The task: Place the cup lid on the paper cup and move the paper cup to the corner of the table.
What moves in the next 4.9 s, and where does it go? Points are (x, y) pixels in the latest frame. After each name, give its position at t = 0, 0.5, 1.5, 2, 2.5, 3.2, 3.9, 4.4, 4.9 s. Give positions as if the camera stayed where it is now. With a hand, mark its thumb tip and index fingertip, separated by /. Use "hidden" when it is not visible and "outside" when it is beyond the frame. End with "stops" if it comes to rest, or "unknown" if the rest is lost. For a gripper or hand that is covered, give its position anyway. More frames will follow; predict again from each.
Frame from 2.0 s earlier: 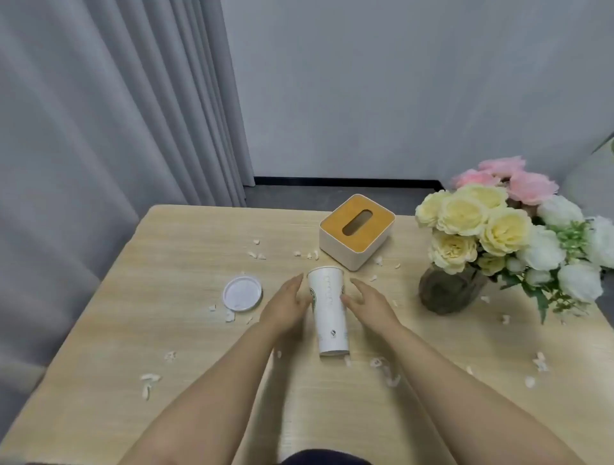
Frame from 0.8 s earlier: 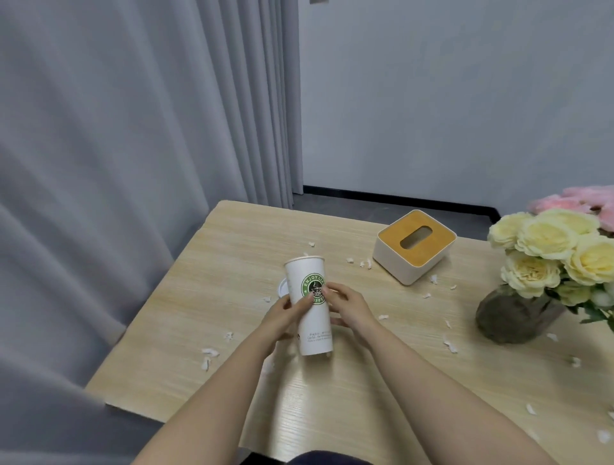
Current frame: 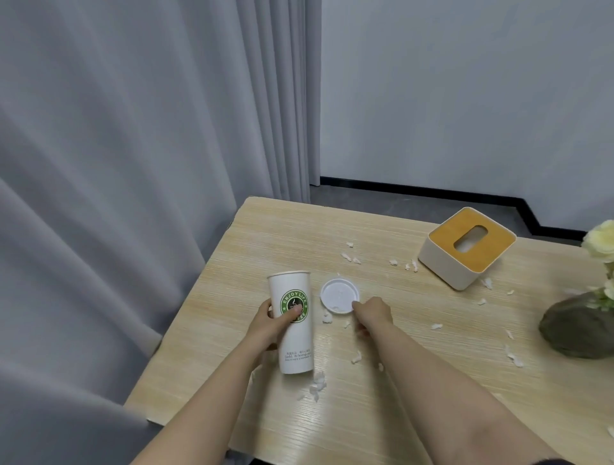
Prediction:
white paper cup with green logo: (293, 322) (312, 316) (423, 337) (431, 333) (437, 331) (441, 326) (437, 329) (442, 341) (440, 342)
white plastic cup lid: (340, 295) (355, 293) (436, 280) (441, 273) (448, 275) (452, 272) (446, 291) (446, 307) (445, 306)
left hand: (301, 307)/(284, 300) (320, 301)/(306, 296) (446, 332)/(415, 300) (455, 334)/(422, 292) (462, 335)/(428, 292) (466, 331)/(435, 287) (451, 340)/(427, 299) (442, 306)/(429, 282) (440, 308)/(427, 281)
right hand: (355, 303)/(359, 313) (370, 297)/(376, 302) (454, 282)/(441, 272) (450, 277)/(444, 255) (464, 272)/(455, 277) (461, 278)/(454, 262) (442, 313)/(455, 271) (448, 325)/(457, 285) (456, 315)/(457, 285)

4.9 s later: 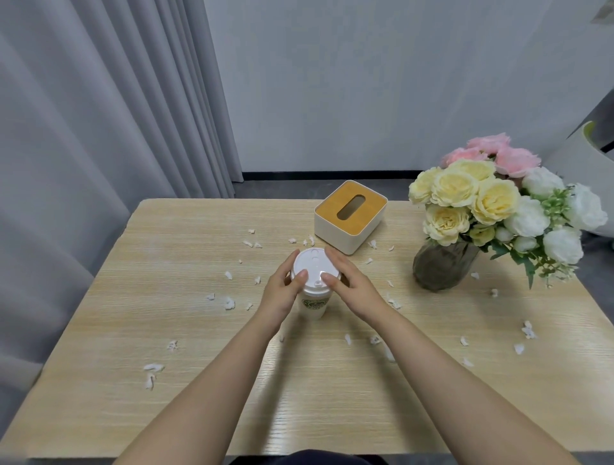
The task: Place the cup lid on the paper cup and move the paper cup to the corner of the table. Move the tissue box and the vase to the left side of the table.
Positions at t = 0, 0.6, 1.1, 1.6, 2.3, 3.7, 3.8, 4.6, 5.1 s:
white paper cup with green logo: (313, 300) (314, 298) (315, 299) (278, 265) (158, 198) (138, 193) stops
white plastic cup lid: (315, 268) (314, 267) (314, 267) (270, 232) (145, 167) (125, 167) stops
left hand: (308, 270)/(300, 249) (307, 269)/(298, 250) (304, 268)/(299, 267) (254, 234)/(255, 238) (122, 165)/(130, 175) (140, 193)/(145, 200) (162, 194)/(167, 200) (330, 211)/(319, 200) (322, 211)/(315, 199)
right hand: (321, 273)/(325, 248) (331, 266)/(324, 248) (329, 265)/(325, 259) (285, 227)/(282, 222) (159, 165)/(157, 165) (177, 183)/(188, 187) (199, 187)/(209, 187) (355, 220)/(379, 211) (343, 214)/(356, 204)

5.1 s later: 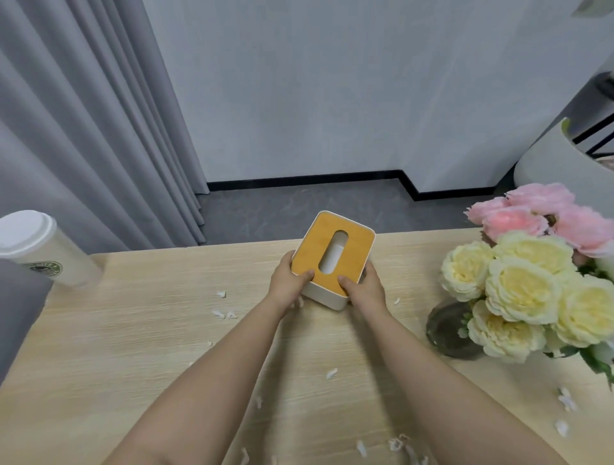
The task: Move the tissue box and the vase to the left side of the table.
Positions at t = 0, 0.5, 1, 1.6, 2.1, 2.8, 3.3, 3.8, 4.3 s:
white tissue box with orange top: (332, 259) (197, 248) (147, 266) (144, 268) (154, 272) stops
glass vase of roses: (523, 290) (523, 290) (523, 290) (523, 290) (523, 290) (517, 302) (512, 293) (334, 273) (43, 307)
left hand: (313, 270)/(301, 252) (171, 269)/(160, 255) (115, 286)/(106, 275) (120, 300)/(99, 280) (301, 347)/(294, 310) (474, 368)/(452, 315) (469, 356)/(442, 309) (337, 358)/(301, 298) (103, 385)/(73, 332)
right hand: (340, 275)/(353, 257) (199, 263)/(211, 240) (144, 278)/(155, 256) (182, 288)/(207, 261) (354, 345)/(371, 319) (480, 339)/(508, 322) (482, 336)/(504, 312) (323, 320)/(350, 284) (71, 364)/(124, 308)

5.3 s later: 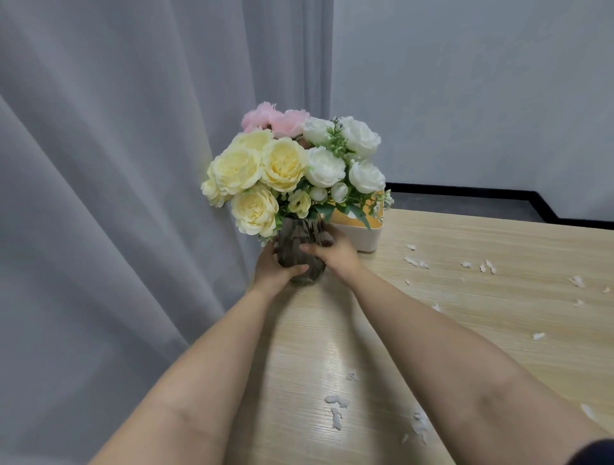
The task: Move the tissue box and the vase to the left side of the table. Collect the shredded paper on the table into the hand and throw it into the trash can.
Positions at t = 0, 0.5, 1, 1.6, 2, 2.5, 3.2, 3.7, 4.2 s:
glass vase of roses: (297, 201) (296, 203) (293, 203) (282, 200) stops
bunch of white paper shreds: (488, 267) (488, 267) (488, 267) (488, 267) (488, 267) (488, 267) (483, 266) (480, 266) (451, 301)
left hand: (309, 266)/(284, 238) (311, 272)/(281, 240) (311, 270)/(285, 251) (376, 289)/(376, 283) (439, 285)/(444, 280) (452, 291)/(463, 286) (426, 285)/(441, 282) (438, 280)/(456, 278) (450, 278)/(474, 270)
right hand: (301, 246)/(316, 223) (301, 254)/(314, 229) (341, 269)/(358, 248) (430, 292)/(437, 275) (510, 291)/(512, 276) (514, 288)/(515, 278) (488, 267)/(484, 268) (475, 267)/(470, 265) (466, 293)/(452, 283)

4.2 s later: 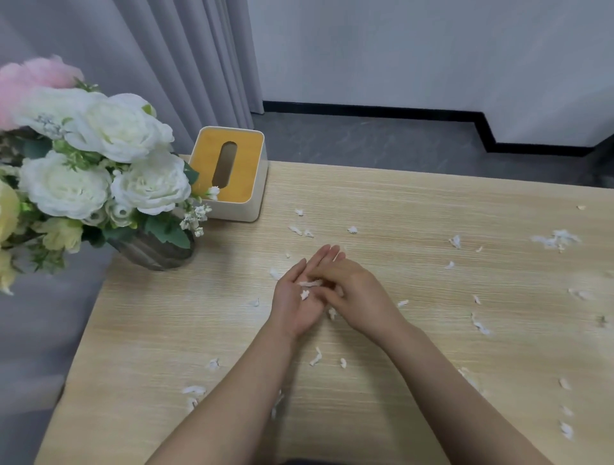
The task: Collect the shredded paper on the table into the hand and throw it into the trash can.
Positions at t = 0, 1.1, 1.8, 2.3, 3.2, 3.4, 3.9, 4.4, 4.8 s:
bunch of white paper shreds: (308, 288) (296, 290) (290, 287) (290, 286) (271, 281) (272, 285) (270, 286) (272, 283) (269, 280)
left hand: (312, 262)/(337, 251) (299, 264)/(320, 256) (291, 265)/(313, 256) (289, 264)/(311, 253) (271, 258)/(290, 249) (267, 261)/(289, 253) (269, 266)/(288, 254) (272, 266)/(286, 254) (267, 265)/(284, 250)
right hand: (314, 287)/(304, 274) (358, 230)/(355, 231) (316, 248)/(312, 245) (293, 285)/(284, 272) (310, 220)/(310, 222) (301, 210)/(299, 210) (297, 217)/(292, 217) (280, 272)/(268, 265) (297, 231)/(294, 222)

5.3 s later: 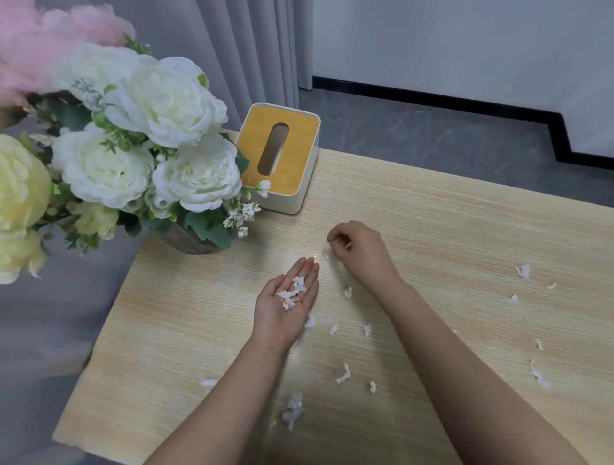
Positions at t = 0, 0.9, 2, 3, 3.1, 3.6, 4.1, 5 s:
bunch of white paper shreds: (292, 292) (278, 310) (261, 337) (253, 386) (253, 386) (262, 400) (259, 406) (242, 422)
left hand: (291, 277)/(311, 263) (280, 293)/(301, 278) (269, 314)/(291, 302) (258, 363)/(284, 348) (258, 365)/(283, 350) (263, 370)/(285, 371) (262, 382)/(288, 371) (244, 392)/(272, 388)
right hand: (337, 240)/(328, 240) (326, 257)/(325, 248) (263, 332)/(256, 329) (353, 295)/(350, 290) (359, 297)/(352, 293) (269, 385)/(263, 379) (359, 346)/(358, 334) (337, 333)/(336, 325)

